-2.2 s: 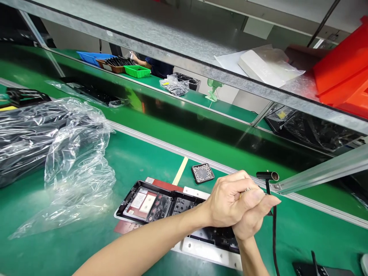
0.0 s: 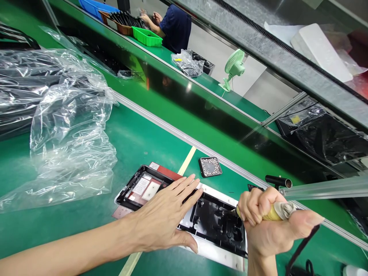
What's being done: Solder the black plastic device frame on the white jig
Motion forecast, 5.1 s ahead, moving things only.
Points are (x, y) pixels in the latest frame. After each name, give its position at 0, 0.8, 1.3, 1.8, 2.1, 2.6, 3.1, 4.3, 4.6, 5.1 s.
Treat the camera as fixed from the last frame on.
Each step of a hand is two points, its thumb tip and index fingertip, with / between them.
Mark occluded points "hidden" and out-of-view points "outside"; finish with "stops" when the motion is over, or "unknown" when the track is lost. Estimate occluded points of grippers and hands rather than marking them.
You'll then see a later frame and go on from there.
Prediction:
right hand: (347, 235)/(264, 216) (349, 235)/(265, 216) (338, 227)/(266, 218) (339, 229)/(265, 219) (344, 231)/(265, 218) (340, 229)/(264, 217) (344, 231)/(265, 218) (350, 235)/(267, 219) (349, 235)/(267, 219) (343, 229)/(267, 219)

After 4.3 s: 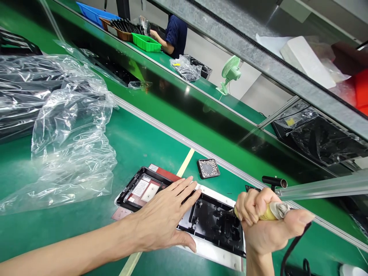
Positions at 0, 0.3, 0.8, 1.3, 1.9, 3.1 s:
soldering iron with yellow handle: (267, 212) (267, 212) (268, 213) (268, 215) (282, 214) (229, 219)
right hand: (334, 226)/(262, 216) (333, 226)/(262, 216) (328, 221)/(262, 216) (319, 214)/(262, 219) (358, 215)/(303, 224) (284, 196)/(250, 227)

